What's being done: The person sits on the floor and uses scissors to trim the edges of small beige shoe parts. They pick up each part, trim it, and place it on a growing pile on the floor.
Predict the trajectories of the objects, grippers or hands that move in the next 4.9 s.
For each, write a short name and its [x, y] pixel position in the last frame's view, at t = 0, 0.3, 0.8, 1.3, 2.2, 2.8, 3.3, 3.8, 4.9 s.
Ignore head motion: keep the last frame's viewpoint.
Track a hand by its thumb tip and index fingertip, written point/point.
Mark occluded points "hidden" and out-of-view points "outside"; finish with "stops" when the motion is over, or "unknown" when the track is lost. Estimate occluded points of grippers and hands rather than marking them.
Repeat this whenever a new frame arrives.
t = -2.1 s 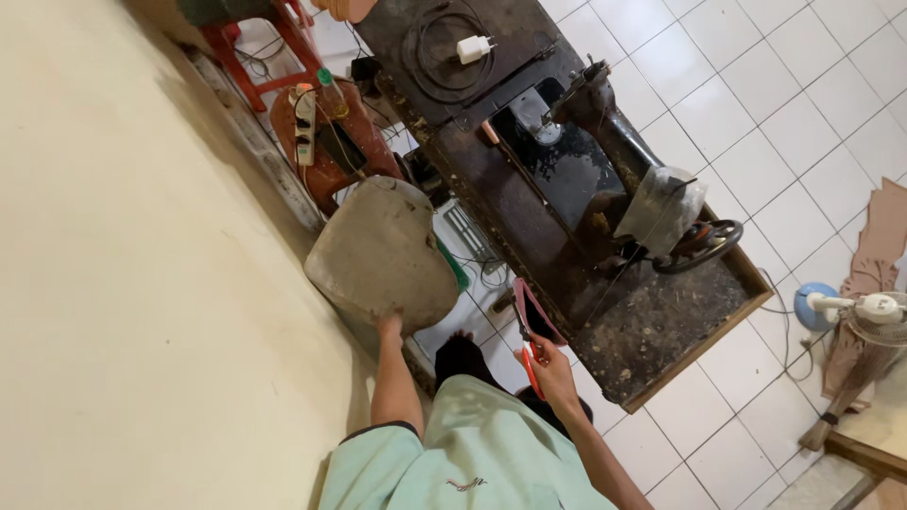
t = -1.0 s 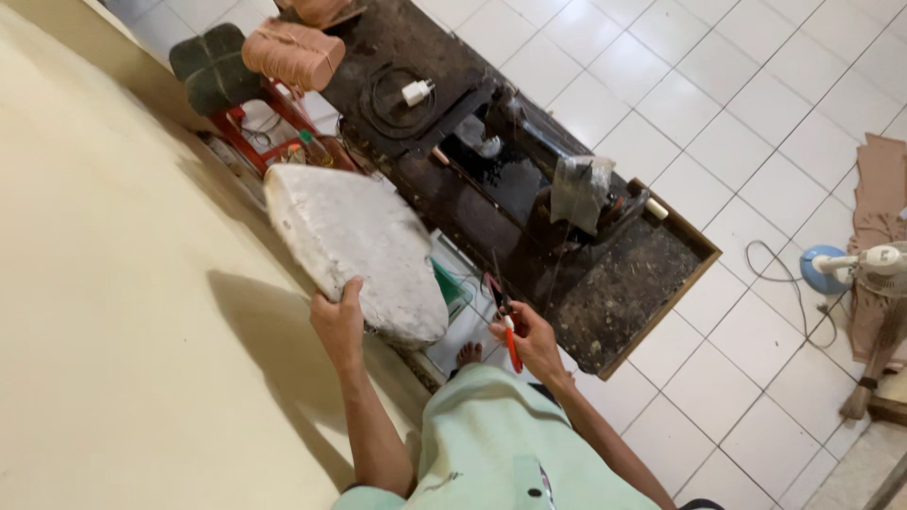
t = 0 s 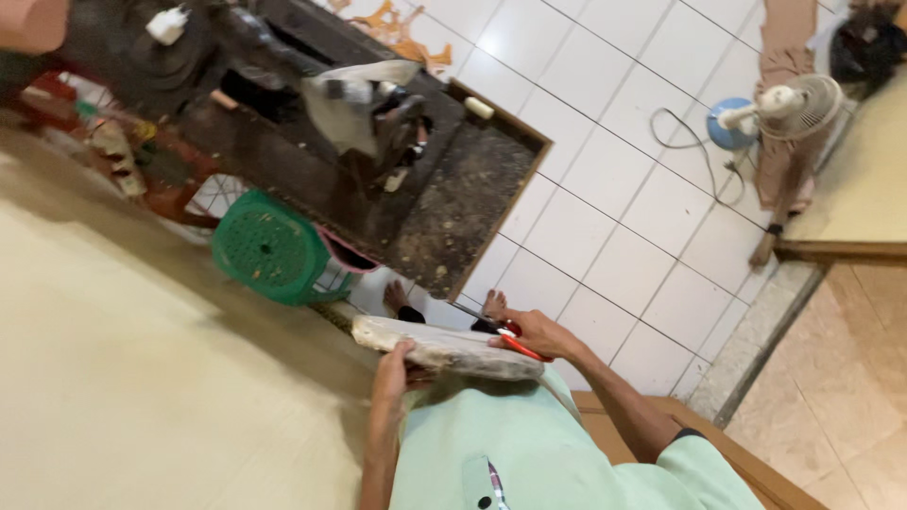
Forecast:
grey heart-shaped cushion: [448, 350] [482, 328] [550, 252] [634, 185] [587, 105] [582, 67] stops
red-handled scissors: [503, 333] [578, 315] [677, 288] [776, 156] outside outside outside outside outside
left hand: [408, 342]/[424, 350] [505, 323]/[517, 331] [631, 253]/[632, 267] [664, 187]/[677, 128] outside outside outside outside [476, 1]/outside
right hand: [492, 343]/[500, 324] [562, 329]/[574, 318] [661, 292]/[675, 274] [749, 148]/[749, 150] outside outside outside outside [497, 7]/[505, 1]

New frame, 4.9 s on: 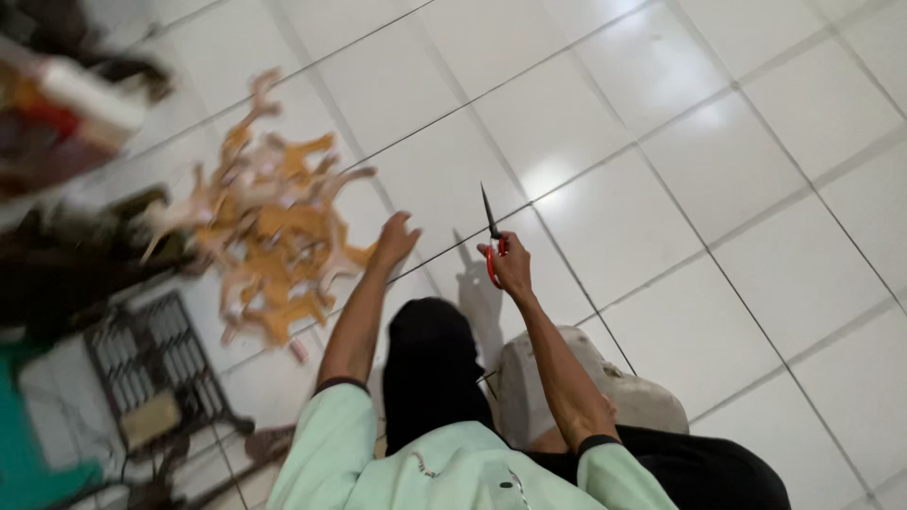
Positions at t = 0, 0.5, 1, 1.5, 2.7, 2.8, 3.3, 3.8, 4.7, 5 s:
red-handled scissors: [495, 241] [428, 237] [475, 249] [528, 252] [505, 247] [501, 250] [499, 255] [565, 238] [746, 321] [738, 321]
pile of beige and yellow shoe parts: [272, 238] [262, 220] [315, 215] [538, 192] stops
beige shoe part with strap: [181, 213] [181, 213] [181, 213] [181, 213] [218, 165] [245, 143] [347, 155] [505, 256] [690, 323] [764, 339]
beige shoe part with strap: [261, 99] [261, 99] [261, 99] [261, 99] [261, 99] [253, 97] [333, 105] [519, 208] [712, 272] [730, 274]
left hand: [443, 218]/[423, 191] [295, 217]/[226, 182] [353, 211]/[293, 162] [392, 194]/[367, 160] [237, 145]/[228, 149] [261, 120]/[254, 115] [351, 144]/[348, 143] [508, 270]/[531, 217] [674, 302]/[690, 290] [688, 250]/[693, 247]
right hand: [467, 251]/[493, 243] [413, 246]/[430, 225] [462, 258]/[477, 245] [517, 251]/[529, 239] [502, 261]/[513, 240] [502, 262]/[513, 241] [500, 264]/[509, 247] [563, 238]/[575, 232] [740, 319]/[757, 311] [728, 321]/[746, 316]

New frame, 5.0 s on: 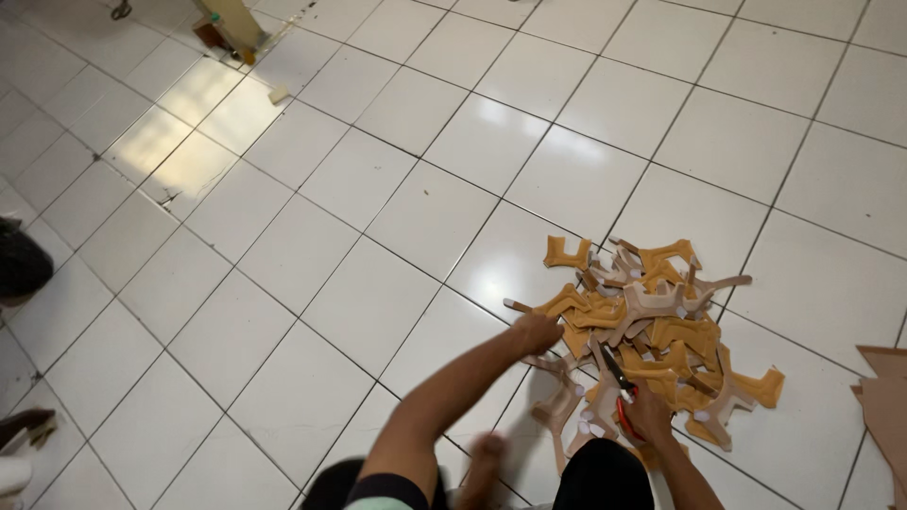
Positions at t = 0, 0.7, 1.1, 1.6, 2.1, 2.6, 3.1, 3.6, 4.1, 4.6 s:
red-handled scissors: [624, 388] [633, 393] [706, 394] [744, 402] [774, 405] [699, 403] [618, 430] [653, 431] [711, 455] [657, 418]
pile of beige and yellow shoe parts: [649, 333] [646, 338] [688, 332] [687, 348] [687, 348] [687, 348] [687, 348] [712, 344] [752, 442] [747, 437]
yellow shoe part with strap: hidden hidden [681, 251] [681, 251] [681, 251] [681, 251] [681, 251] [681, 251] [681, 251] [698, 294]
left hand: [544, 345]/[550, 338] [560, 305]/[561, 277] [601, 350]/[605, 302] [628, 418]/[627, 390] [601, 406]/[603, 388] [646, 404]/[646, 384] [587, 393]/[587, 380] [684, 339]/[685, 286] [699, 373]/[692, 347] [671, 302]/[682, 274]
right hand: [614, 393]/[628, 378] [627, 403]/[641, 389] [693, 402]/[707, 384] [750, 413]/[758, 385] [753, 426]/[813, 401] [676, 405]/[700, 395] [599, 419]/[623, 417] [636, 419]/[656, 419] [691, 435]/[704, 441] [639, 410]/[652, 405]

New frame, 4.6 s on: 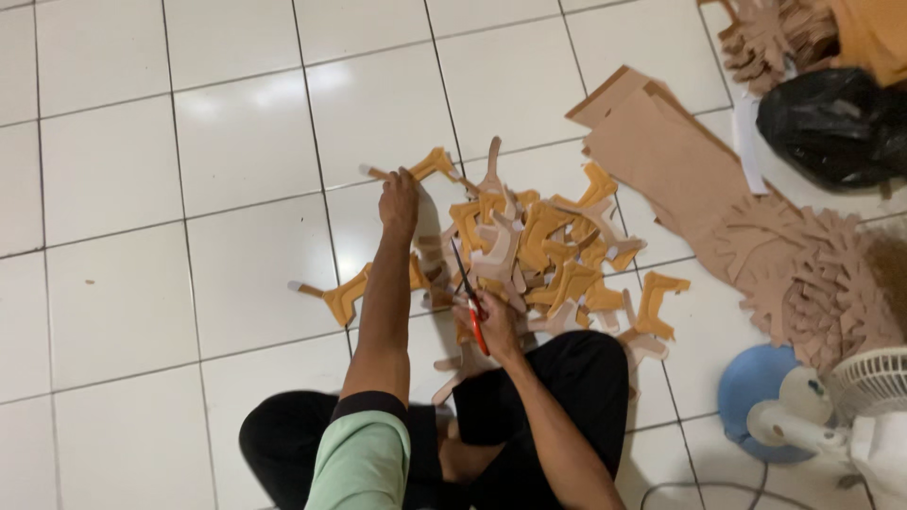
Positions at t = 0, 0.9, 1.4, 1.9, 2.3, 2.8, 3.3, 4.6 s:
red-handled scissors: [472, 300] [480, 316] [497, 390] [465, 464] [473, 457] [535, 365] [469, 438] [493, 400]
beige shoe part with strap: [466, 364] [437, 320] [424, 366] [425, 388] [433, 405] [467, 372] [412, 368] [436, 345]
yellow shoe part with strap: [424, 167] [410, 288] stops
left hand: [415, 190]/[402, 159] [413, 348]/[415, 317] [395, 381]/[395, 372] [403, 397]/[392, 394] [415, 414]/[407, 409] [422, 428]/[408, 383] [394, 416]/[376, 384] [434, 401]/[437, 396]
right hand: [454, 308]/[463, 292] [449, 320]/[468, 306] [507, 394]/[466, 381] [478, 468]/[456, 474] [488, 449]/[467, 469] [494, 383]/[505, 367] [448, 462]/[473, 418] [460, 405]/[472, 389]

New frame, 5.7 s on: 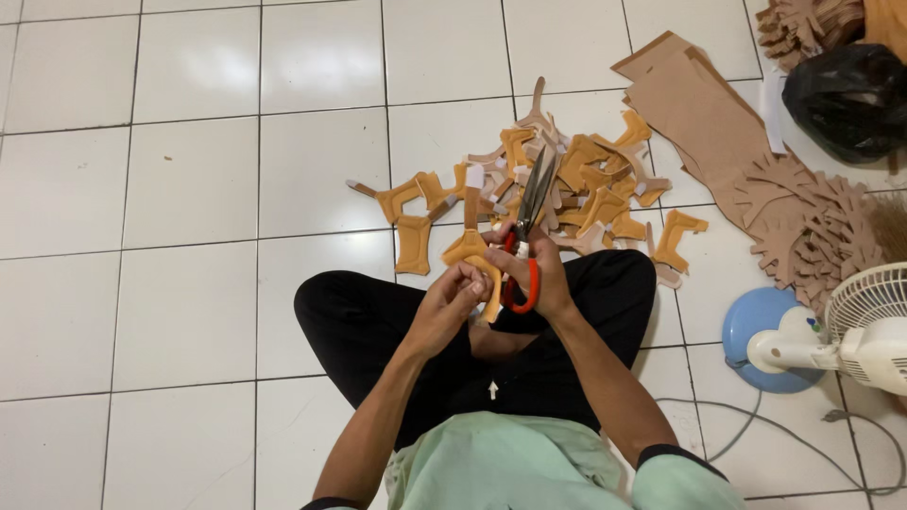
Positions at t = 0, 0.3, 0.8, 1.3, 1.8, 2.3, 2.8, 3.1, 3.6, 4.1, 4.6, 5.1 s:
red-handled scissors: [523, 234] [523, 248] [528, 251] [507, 315] [528, 275] [515, 284] [489, 325] [494, 325] [491, 310] [506, 313] [515, 308] [503, 320]
beige shoe part with strap: [479, 255] [495, 259] [490, 278] [464, 290] [472, 258] [397, 248] [389, 258] [391, 262] [424, 269] [400, 244] [395, 223] [435, 213]
left hand: [483, 284]/[483, 284] [493, 267]/[468, 243] [465, 242]/[465, 236] [443, 249]/[442, 242] [440, 235]/[438, 230] [443, 246]/[432, 226] [428, 256]/[423, 230] [434, 260]/[428, 235] [455, 265]/[453, 247] [432, 264]/[443, 241] [421, 252]/[410, 240] [427, 248]/[421, 216]
right hand: [494, 251]/[502, 239] [496, 250]/[510, 239] [497, 270]/[507, 257] [528, 307]/[500, 337] [498, 288]/[505, 277] [491, 301]/[503, 270] [490, 337]/[478, 337] [492, 336]/[485, 344] [493, 322]/[476, 320] [508, 325]/[494, 326] [544, 300]/[494, 323] [494, 330]/[483, 312]

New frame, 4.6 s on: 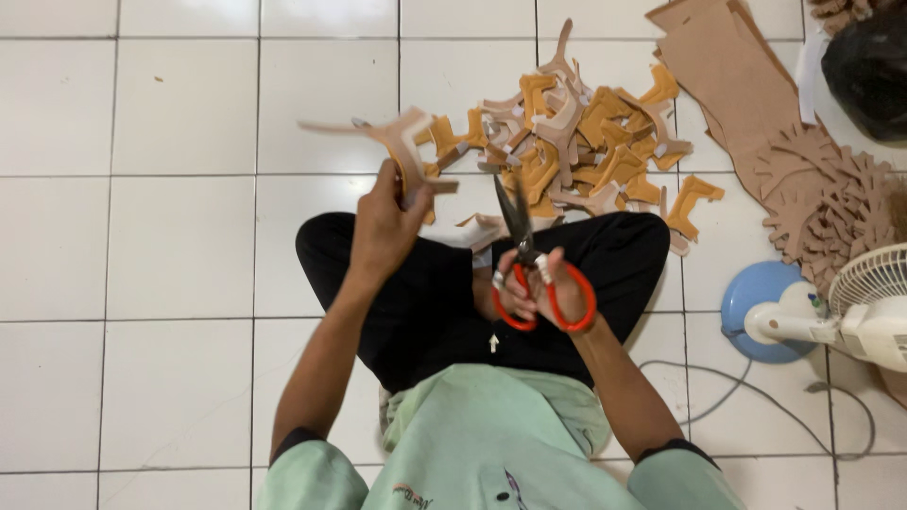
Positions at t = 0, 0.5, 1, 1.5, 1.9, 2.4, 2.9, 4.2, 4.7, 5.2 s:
red-handled scissors: [527, 258] [513, 270] [508, 277] [503, 278] [506, 279] [514, 267] [508, 273] [520, 253] [516, 266] [515, 271]
beige shoe part with strap: [408, 159] [451, 150] [480, 163] [473, 165] [462, 165] [482, 181] [475, 191] [521, 229] [444, 235] [426, 200]
left hand: [434, 192]/[422, 179] [441, 187]/[437, 153] [462, 207]/[460, 166] [452, 198]/[455, 175] [457, 202]/[458, 182] [489, 224]/[480, 194] [471, 197]/[466, 179] [480, 211]/[481, 203] [452, 202]/[447, 206] [447, 209]/[432, 178]
right hand: [559, 251]/[503, 273] [504, 278]/[492, 261] [503, 292]/[488, 280] [500, 291]/[486, 290] [507, 291]/[488, 285] [512, 274]/[493, 282] [506, 280]/[486, 283] [519, 263]/[502, 279] [513, 277]/[493, 274] [511, 282]/[495, 273]

